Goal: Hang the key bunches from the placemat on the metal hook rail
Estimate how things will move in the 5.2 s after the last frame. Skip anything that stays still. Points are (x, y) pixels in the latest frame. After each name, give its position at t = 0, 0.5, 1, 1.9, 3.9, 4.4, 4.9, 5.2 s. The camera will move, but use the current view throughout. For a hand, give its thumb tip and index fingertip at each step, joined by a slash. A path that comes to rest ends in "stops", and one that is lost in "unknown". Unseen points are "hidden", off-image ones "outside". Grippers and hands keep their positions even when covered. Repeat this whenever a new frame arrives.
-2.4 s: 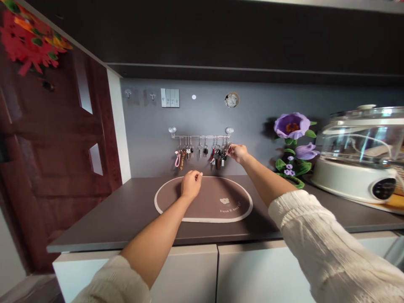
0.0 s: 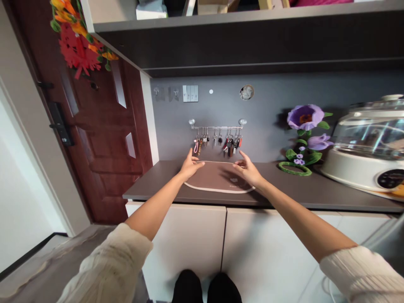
pink loop keychain: (196, 146) (195, 143) (198, 142) (203, 132) (203, 170) stops
key bunch with brown strap: (200, 145) (200, 142) (202, 140) (206, 133) (205, 172) (197, 174) (197, 174) hidden
small black-headed key bunch: (220, 140) (220, 140) (220, 140) (220, 140) (223, 133) (215, 160) hidden hidden
silver key bunch: (205, 140) (205, 140) (205, 140) hidden (210, 173) (209, 172) (209, 172) hidden
key bunch with black fob: (229, 146) (231, 142) (233, 141) (238, 133) (218, 167) stops
key bunch with red charm: (237, 143) (237, 143) (233, 141) (235, 140) (237, 174) stops
left hand: (204, 163)/(190, 149) (207, 145)/(194, 139) (206, 142)/(198, 139) (207, 138)/(205, 131) (206, 177)/(208, 168) (204, 172)/(206, 166) (198, 145)/(197, 155) (194, 149)/(192, 164)
right hand: (233, 165)/(239, 151) (227, 145)/(246, 139) (230, 144)/(242, 138) (234, 138)/(240, 129) (221, 133)/(221, 132) (213, 162)/(214, 162) (220, 147)/(222, 158) (226, 151)/(228, 167)

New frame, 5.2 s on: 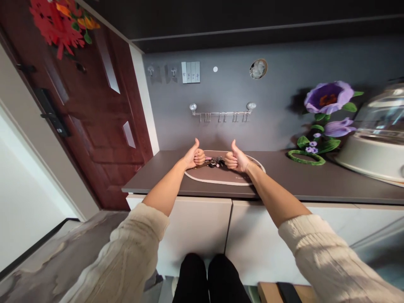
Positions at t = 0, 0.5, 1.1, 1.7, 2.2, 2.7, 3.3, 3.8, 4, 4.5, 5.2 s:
pink loop keychain: (208, 158) (208, 158) (208, 158) (209, 155) (210, 152) (211, 148) (213, 144) (214, 144) (214, 148) (211, 157) (209, 157)
left hand: (197, 138)/(195, 154) (193, 138)/(192, 155) (209, 153)/(207, 155) (211, 159)/(211, 159) (208, 151)/(207, 153) (208, 146)/(208, 146) (209, 145)/(210, 144) (210, 145)/(212, 147) (213, 148)/(213, 152) (213, 146)/(213, 150) (210, 146)/(211, 150)
right hand: (232, 140)/(235, 157) (231, 143)/(235, 160) (223, 146)/(224, 155) (219, 156)/(222, 160) (219, 153)/(220, 157) (215, 152)/(215, 150) (217, 147)/(216, 147) (224, 141)/(222, 144) (223, 141)/(222, 143) (217, 144)/(217, 146) (215, 147)/(215, 149)

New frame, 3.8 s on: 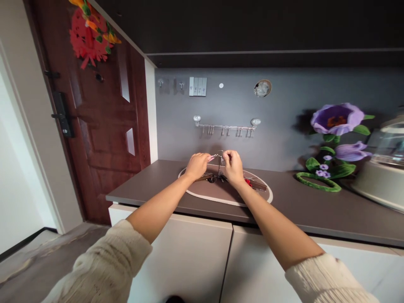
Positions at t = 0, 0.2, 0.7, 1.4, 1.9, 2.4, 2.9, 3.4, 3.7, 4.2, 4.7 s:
pink loop keychain: (215, 157) (215, 161) (211, 170) (208, 170) (204, 147) (198, 140) (199, 144) stops
left hand: (210, 157)/(212, 160) (213, 160)/(214, 165) (214, 158)/(214, 163) (211, 158)/(211, 162) (192, 149)/(195, 155) (187, 148)/(191, 153) (187, 148)/(191, 153) (191, 150)/(194, 155) (201, 158)/(202, 161) (211, 176)/(210, 176) (209, 173)/(208, 177)
right hand: (225, 153)/(224, 157) (225, 153)/(224, 156) (218, 156)/(218, 158) (216, 159)/(216, 162) (212, 138)/(212, 139) (204, 131)/(204, 133) (205, 135)/(205, 137) (210, 142)/(210, 141) (215, 154)/(215, 154) (218, 170)/(215, 171) (216, 170)/(214, 171)

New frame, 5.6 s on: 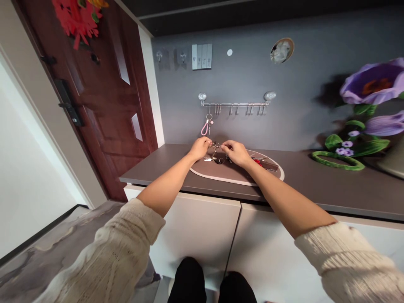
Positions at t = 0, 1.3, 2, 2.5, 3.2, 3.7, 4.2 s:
key bunch with brown strap: (214, 148) (219, 146) (216, 152) (215, 147) (211, 129) (210, 122) (210, 122)
left hand: (210, 141)/(212, 145) (217, 142)/(218, 145) (220, 143)/(219, 146) (215, 137)/(216, 140) (203, 128)/(205, 130) (198, 130)/(202, 133) (198, 131)/(202, 133)
right hand: (222, 147)/(221, 148) (226, 138)/(225, 140) (222, 142)/(223, 144) (219, 139)/(220, 143) (215, 120)/(218, 123) (218, 114)/(217, 113) (218, 115)/(217, 113)

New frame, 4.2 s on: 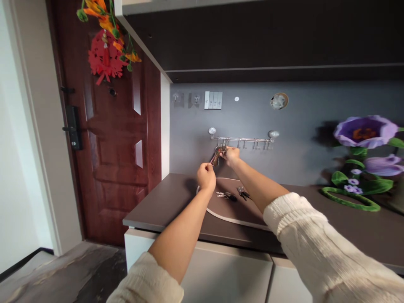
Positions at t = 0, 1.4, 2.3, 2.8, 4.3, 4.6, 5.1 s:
small black-headed key bunch: (232, 198) (232, 198) (233, 198) (236, 189) (241, 178) (237, 162) (227, 153)
left hand: (208, 164)/(212, 166) (226, 180)/(226, 181) (236, 195)/(236, 197) (236, 185)/(233, 185) (229, 177)/(229, 179) (224, 174)/(225, 177) (219, 172)/(221, 174)
right hand: (225, 148)/(225, 147) (237, 175)/(234, 172) (241, 190)/(237, 189) (238, 188)/(235, 187) (242, 173)/(241, 175) (238, 157)/(237, 159) (230, 148)/(229, 148)

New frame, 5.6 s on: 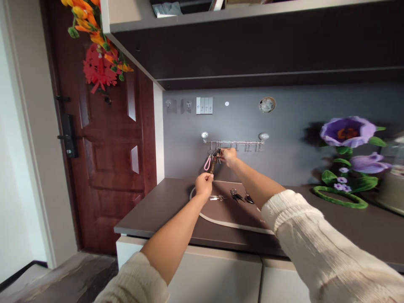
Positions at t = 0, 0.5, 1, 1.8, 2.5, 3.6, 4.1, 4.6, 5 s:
silver key bunch: (216, 198) (216, 198) (216, 198) (219, 197) (221, 196) (227, 192) (229, 191) (227, 177) (225, 159)
left hand: (212, 175)/(214, 177) (212, 175)/(213, 177) (214, 180)/(216, 179) (223, 197)/(224, 197) (222, 190)/(222, 193) (227, 183)/(225, 184) (226, 183)/(226, 184) (216, 177)/(217, 181) (215, 177)/(217, 181)
right hand: (220, 149)/(219, 150) (220, 151)/(220, 153) (225, 156)/(223, 156) (235, 190)/(232, 188) (233, 190)/(229, 189) (228, 185)/(228, 186) (230, 183)/(230, 185) (228, 171)/(229, 173) (227, 154)/(227, 154)

